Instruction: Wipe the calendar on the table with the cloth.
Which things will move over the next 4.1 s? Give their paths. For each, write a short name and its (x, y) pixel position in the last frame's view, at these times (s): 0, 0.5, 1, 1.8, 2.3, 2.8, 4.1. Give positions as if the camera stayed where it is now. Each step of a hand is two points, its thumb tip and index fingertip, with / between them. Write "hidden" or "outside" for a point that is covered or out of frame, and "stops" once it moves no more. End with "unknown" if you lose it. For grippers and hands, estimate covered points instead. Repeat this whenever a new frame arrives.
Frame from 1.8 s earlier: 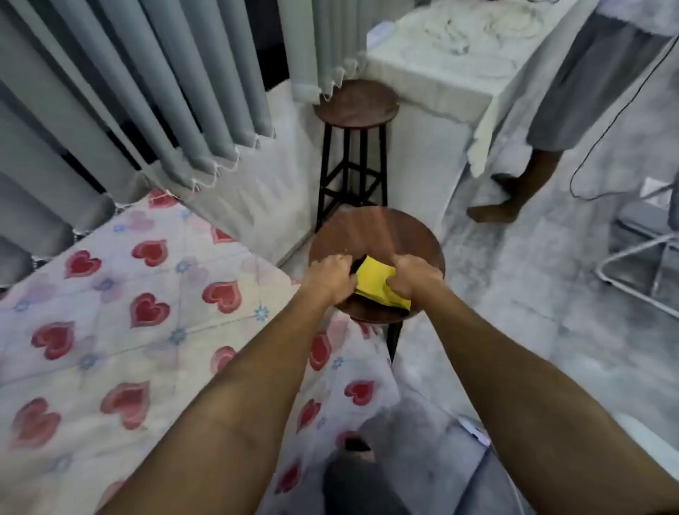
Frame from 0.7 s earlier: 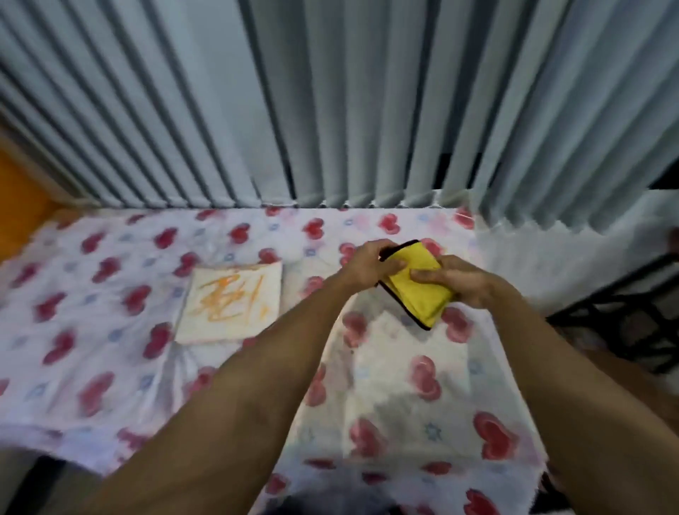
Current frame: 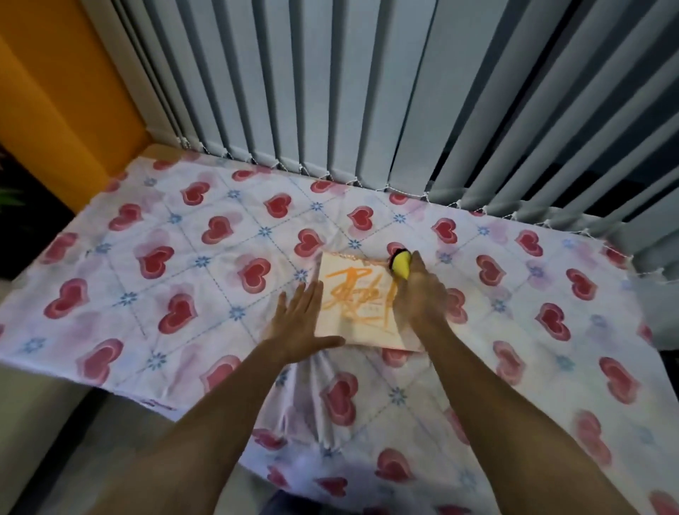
yellow cloth with black trim: (401, 265) (377, 282) (360, 280) (376, 273) (374, 272) (382, 279) (348, 311)
right hand: (403, 283)/(415, 258) (355, 288)/(369, 264) (345, 286)/(349, 263) (352, 269)/(360, 260) (353, 269)/(356, 258) (359, 281)/(360, 268) (331, 323)/(325, 308)

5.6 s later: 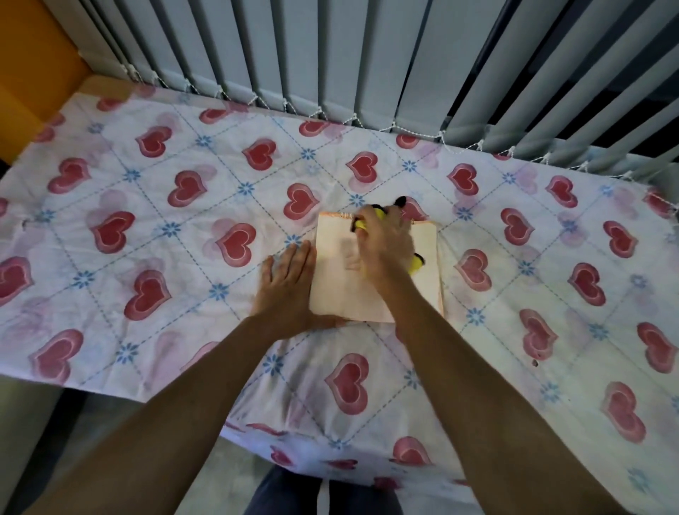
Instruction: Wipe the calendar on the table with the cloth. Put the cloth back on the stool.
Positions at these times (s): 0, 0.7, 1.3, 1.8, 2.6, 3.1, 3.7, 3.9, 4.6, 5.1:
yellow cloth with black trim: (382, 228) (344, 258) (341, 281) (445, 325) (451, 333) (492, 298) outside outside outside outside
left hand: (345, 318)/(310, 245) (347, 318)/(310, 243) (339, 321)/(309, 243) (345, 323)/(308, 244) (342, 322)/(307, 241) (485, 275)/(467, 276) outside outside outside outside
right hand: (363, 231)/(363, 212) (327, 270)/(327, 261) (321, 288)/(319, 276) (428, 320)/(422, 308) (429, 321)/(423, 306) (529, 258)/(527, 261) outside outside outside outside

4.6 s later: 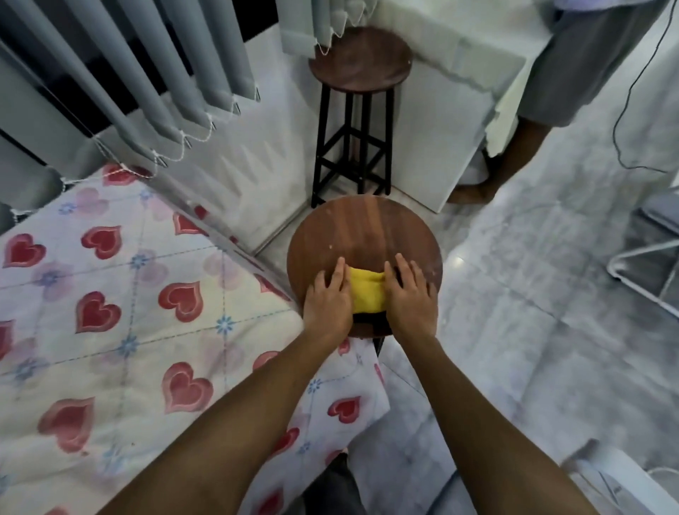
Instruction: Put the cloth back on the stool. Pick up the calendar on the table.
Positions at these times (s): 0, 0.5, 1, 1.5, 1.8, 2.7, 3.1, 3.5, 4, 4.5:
left hand: (350, 288)/(343, 260) (275, 278)/(257, 248) outside outside outside outside outside outside outside outside
right hand: (389, 288)/(391, 261) (324, 255)/(333, 229) outside outside outside outside outside outside outside outside

